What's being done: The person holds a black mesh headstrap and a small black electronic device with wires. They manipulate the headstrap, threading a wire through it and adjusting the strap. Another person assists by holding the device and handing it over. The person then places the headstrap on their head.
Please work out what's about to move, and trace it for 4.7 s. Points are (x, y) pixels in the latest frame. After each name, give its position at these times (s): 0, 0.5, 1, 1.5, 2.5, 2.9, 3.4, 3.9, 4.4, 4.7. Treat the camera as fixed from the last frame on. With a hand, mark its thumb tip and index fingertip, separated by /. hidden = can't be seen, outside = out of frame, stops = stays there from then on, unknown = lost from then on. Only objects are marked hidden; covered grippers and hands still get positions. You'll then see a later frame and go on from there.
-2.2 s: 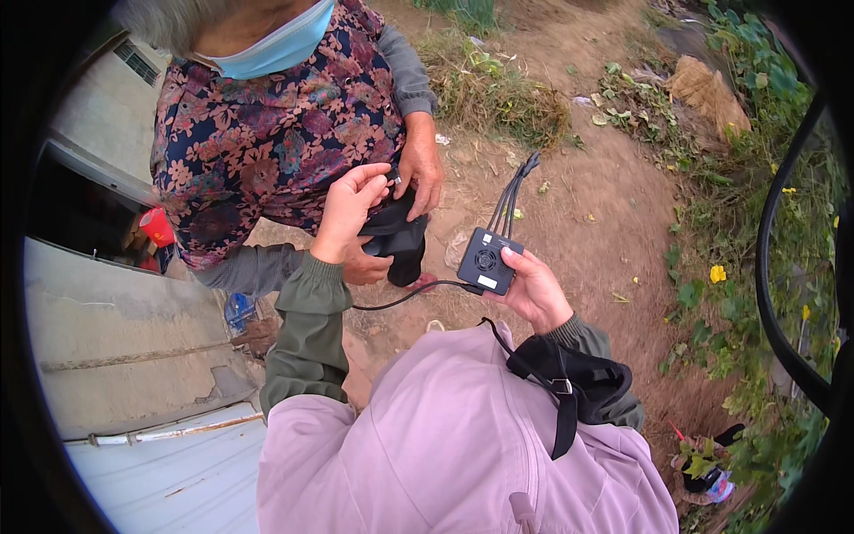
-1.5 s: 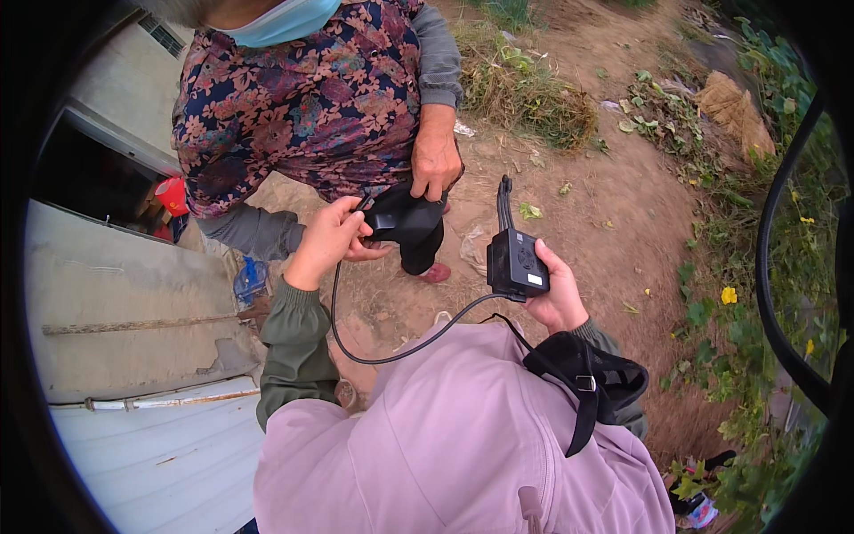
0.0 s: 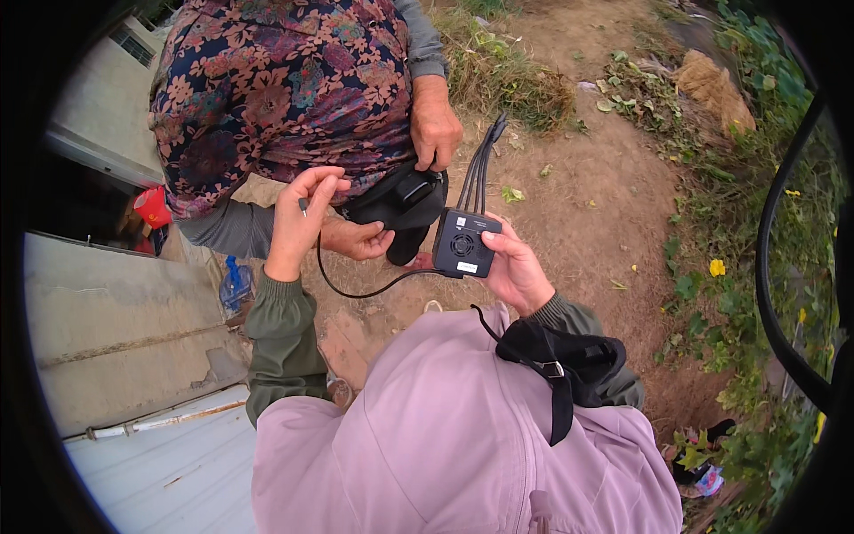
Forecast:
small black electronic device with wires: (466, 244) (414, 255) (415, 306) (403, 273) (384, 221) (396, 220) (398, 211) (398, 207) (394, 203) (389, 206)
left hand: (339, 183)/(344, 175) (393, 286)/(377, 232) (424, 345)/(387, 279) (394, 293)/(374, 264) (380, 249)/(354, 214) (386, 246)/(368, 216) (392, 233)/(370, 205) (391, 228)/(371, 203) (387, 228)/(367, 201) (368, 240)/(364, 201)
right hand: (485, 236)/(475, 213) (429, 252)/(419, 218) (425, 287)/(413, 274) (412, 256)/(399, 234) (418, 263)/(410, 240) (423, 259)/(414, 242) (427, 252)/(422, 242) (410, 259)/(398, 246) (416, 245)/(419, 228) (414, 249)/(416, 235)

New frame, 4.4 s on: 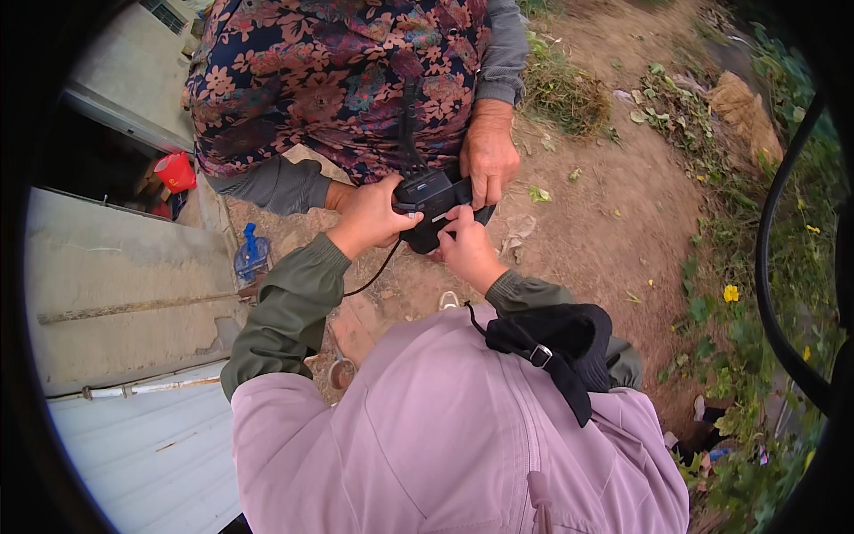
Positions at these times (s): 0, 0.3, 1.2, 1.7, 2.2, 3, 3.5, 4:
left hand: (417, 218)/(399, 190) (399, 229)/(399, 191) (395, 208)/(387, 181) (410, 220)/(403, 203) (368, 161)/(360, 154) (436, 103)/(425, 92) (456, 117)/(462, 115) (448, 115)/(455, 135)
right hand: (442, 238)/(446, 221) (440, 241)/(443, 227) (438, 246)/(439, 218) (437, 251)/(434, 230) (438, 229)/(467, 190) (444, 235)/(457, 189) stops

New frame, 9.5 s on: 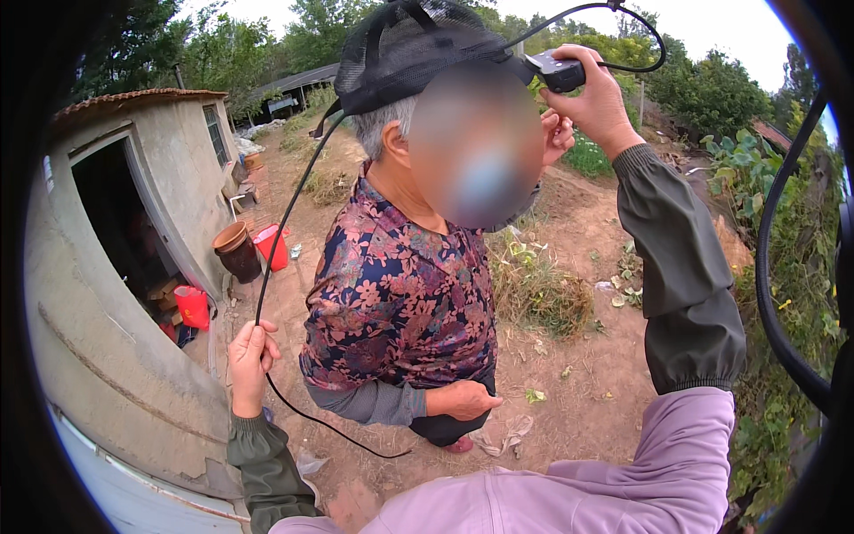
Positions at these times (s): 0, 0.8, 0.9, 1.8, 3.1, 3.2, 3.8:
black mesh headstrap with camera and cable: (420, 56) hidden hidden hidden (374, 72) (374, 72) hidden
left hand: (257, 324)/(272, 328) (310, 392)/(318, 395) (327, 421)/(332, 426) (282, 412)/(292, 417) (361, 172)/(375, 159) (357, 246)/(373, 232) (383, 462)/(398, 458)

